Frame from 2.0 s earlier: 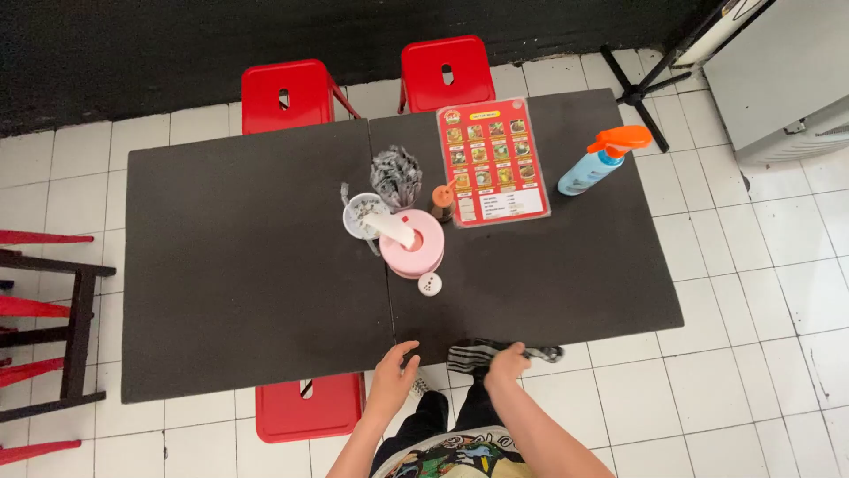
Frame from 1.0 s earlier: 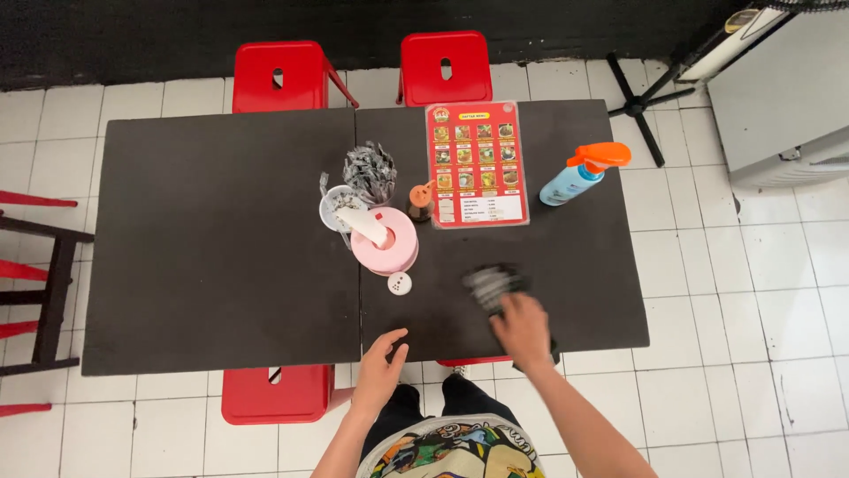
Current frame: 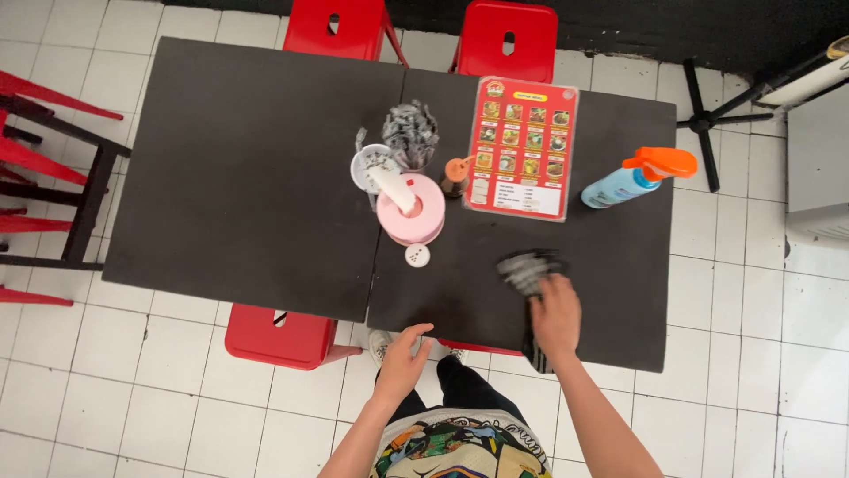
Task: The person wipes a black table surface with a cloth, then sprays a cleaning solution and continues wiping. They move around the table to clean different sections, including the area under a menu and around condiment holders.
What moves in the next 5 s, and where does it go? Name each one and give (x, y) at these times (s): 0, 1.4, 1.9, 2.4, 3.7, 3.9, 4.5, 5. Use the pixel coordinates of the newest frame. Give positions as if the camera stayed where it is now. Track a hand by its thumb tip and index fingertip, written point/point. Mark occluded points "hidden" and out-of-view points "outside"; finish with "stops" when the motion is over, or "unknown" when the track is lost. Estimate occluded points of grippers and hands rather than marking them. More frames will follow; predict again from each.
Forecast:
black and grey checked cloth: (535, 281) (407, 292) (342, 301) (361, 278) (414, 296) (363, 294) (490, 296) (384, 300)
left hand: (429, 341)/(432, 327) (309, 347)/(317, 334) (304, 340)/(312, 329) (305, 343)/(310, 332) (307, 329)/(314, 314) (322, 326)/(331, 310) (361, 317)/(368, 302) (357, 313)/(365, 298)
right hand: (534, 302)/(538, 283) (410, 313)/(415, 298) (356, 321)/(347, 302) (365, 303)/(364, 281) (413, 318)/(417, 299) (368, 316)/(365, 295) (484, 314)/(495, 298) (388, 323)/(386, 302)

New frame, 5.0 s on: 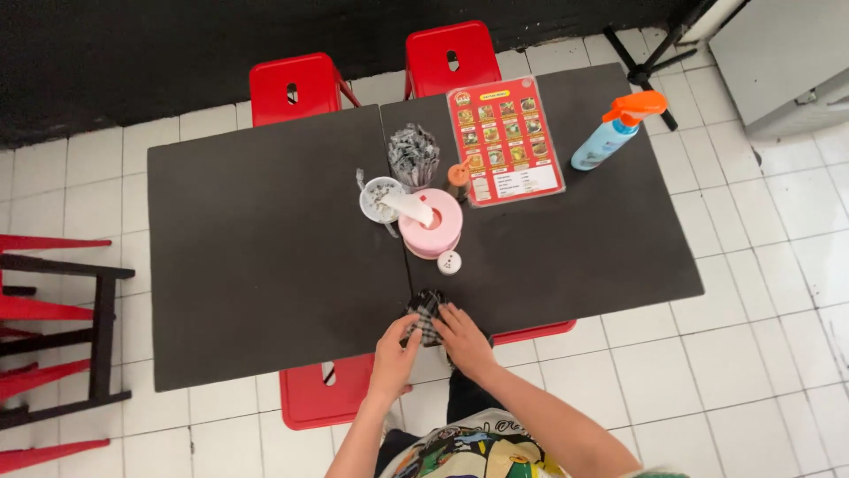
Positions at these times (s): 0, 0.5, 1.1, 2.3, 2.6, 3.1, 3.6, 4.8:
black and grey checked cloth: (430, 317) (415, 317) (373, 305) (322, 231) (342, 310) (345, 301) (378, 289) (381, 315)
left hand: (417, 331)/(418, 316) (334, 383)/(339, 366) (300, 384)/(307, 367) (293, 341)/(300, 328) (300, 341)/(307, 328) (302, 347)/(311, 333) (311, 354)/(320, 340) (305, 353)/(315, 339)
right hand: (441, 337)/(432, 318) (431, 333)/(424, 319) (380, 317)/(380, 299) (326, 244)/(321, 232) (352, 319)/(336, 305) (357, 314)/(345, 295) (381, 304)/(379, 286) (393, 328)/(380, 312)

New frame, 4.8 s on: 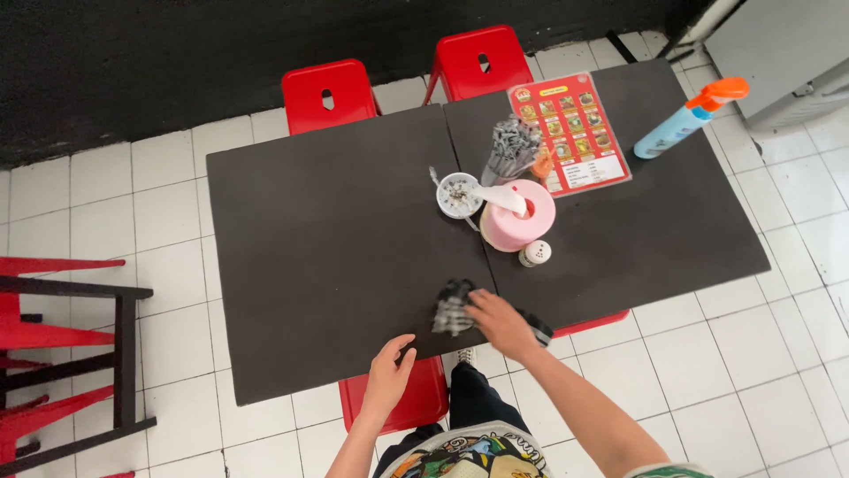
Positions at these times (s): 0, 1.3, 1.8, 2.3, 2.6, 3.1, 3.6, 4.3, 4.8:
black and grey checked cloth: (464, 311) (432, 310) (452, 282) (456, 271) (459, 298) (442, 291) (470, 274) (473, 286) (473, 268)
right hand: (478, 323)/(464, 308) (445, 325)/(433, 307) (460, 300)/(455, 282) (461, 288)/(459, 270) (471, 310)/(463, 294) (453, 307)/(445, 290) (478, 288)/(476, 270) (478, 304)/(478, 286) (478, 284)/(481, 265)

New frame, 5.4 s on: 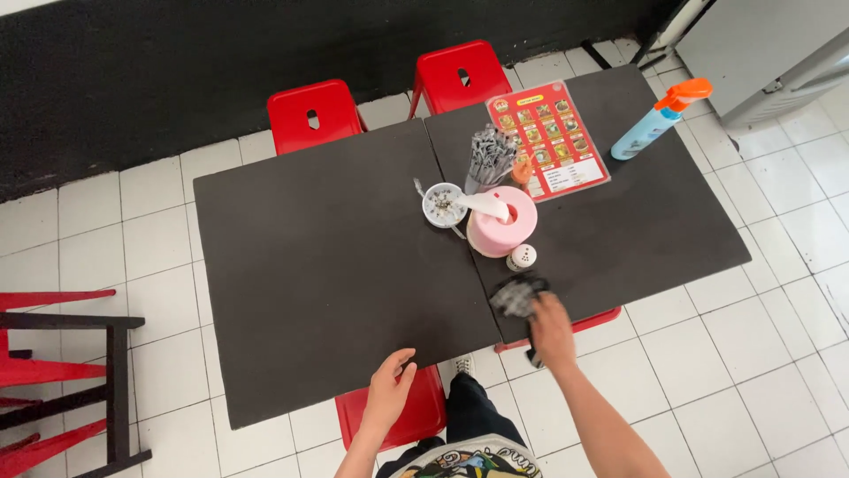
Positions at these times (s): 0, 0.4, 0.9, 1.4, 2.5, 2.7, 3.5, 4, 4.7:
black and grey checked cloth: (523, 301) (489, 314) (519, 285) (441, 328) (453, 317) (483, 311) (485, 316) (561, 277) (596, 261)
left hand: (412, 364)/(413, 350) (425, 361)/(427, 347) (433, 362)/(435, 349) (433, 393)/(436, 376) (472, 343)/(466, 330) (478, 339)/(472, 328) (475, 346)/(469, 333) (490, 341)/(484, 327) (509, 334)/(506, 320)
right hand: (532, 316)/(530, 300) (498, 335)/(498, 318) (527, 297)/(529, 281) (456, 339)/(448, 325) (467, 333)/(456, 319) (495, 328)/(486, 311) (502, 328)/(489, 312) (570, 297)/(566, 281) (599, 275)/(600, 259)

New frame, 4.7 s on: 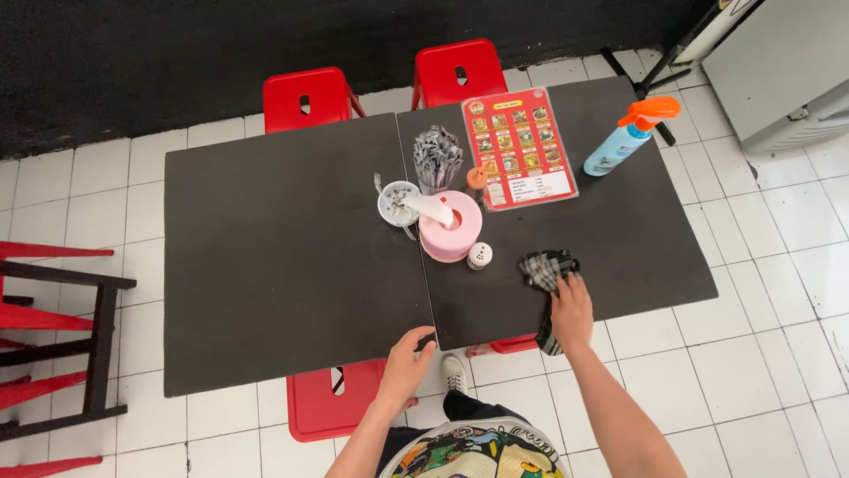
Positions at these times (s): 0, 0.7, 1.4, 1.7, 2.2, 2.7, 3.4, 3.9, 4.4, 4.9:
black and grey checked cloth: (550, 279) (557, 279) (522, 296) (592, 269) (515, 303) (422, 305) (354, 320) (262, 308) (388, 297) (335, 346)
left hand: (430, 343)/(433, 328) (433, 341)/(436, 328) (438, 341)/(440, 327) (438, 342)/(440, 328) (425, 344)/(427, 331) (365, 369)/(367, 354) (294, 394)/(297, 378) (255, 409)/(261, 395) (266, 396)/(275, 380) (298, 399)/(307, 385)
right hand: (552, 293)/(555, 277) (566, 293)/(564, 277) (545, 309)/(533, 293) (588, 283)/(599, 270) (527, 323)/(522, 307) (432, 323)/(429, 305) (366, 322)/(356, 313) (275, 317)/(260, 309) (395, 315)/(393, 298) (355, 357)/(342, 344)

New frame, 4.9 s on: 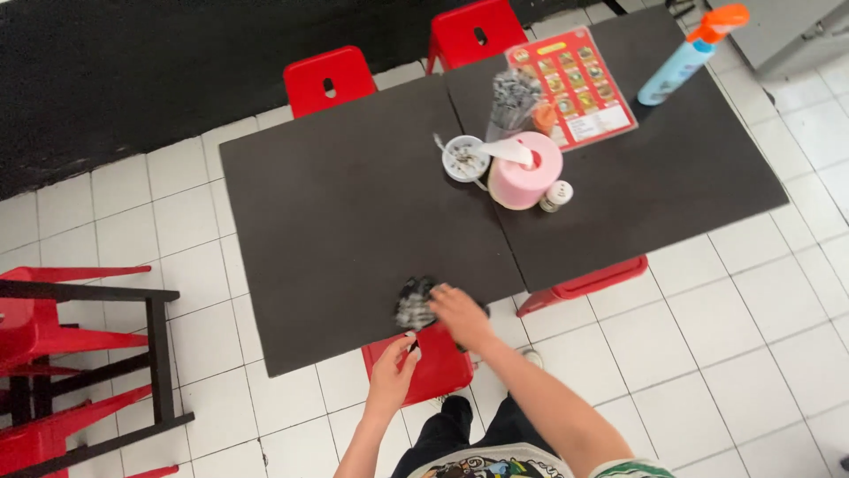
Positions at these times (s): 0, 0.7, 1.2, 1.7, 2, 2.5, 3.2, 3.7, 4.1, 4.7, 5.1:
black and grey checked cloth: (423, 305) (544, 248) (642, 213) (598, 222) (591, 187) (619, 184) (572, 183) (567, 217) (686, 162) (658, 187) (664, 187)
small shaker with white lid: (557, 195) (557, 195) (557, 195) (557, 195) (557, 195) (557, 195) (550, 215) (536, 200) (570, 178) stops
blue spray bottle with orange trigger: (682, 64) (682, 64) (682, 64) (682, 64) (682, 64) (682, 64) (682, 64) (682, 64) (682, 64) (669, 67) (647, 105)
left hand: (414, 351)/(415, 340) (519, 346)/(513, 336) (592, 321)/(585, 311) (595, 296)/(586, 288) (578, 274)/(571, 265) (608, 196)/(601, 192) (545, 233)/(549, 216) (528, 222)/(526, 200) (609, 217)/(598, 204) (713, 31)/(709, 11) (694, 72)/(679, 64)
right hand: (445, 313)/(430, 303) (562, 263)/(553, 247) (651, 226)/(646, 213) (614, 230)/(603, 219) (603, 197)/(593, 183) (631, 196)/(622, 182) (585, 192)/(573, 179) (582, 221)/(562, 213) (691, 171)/(682, 162) (669, 198)/(657, 187) (679, 200)/(668, 186)

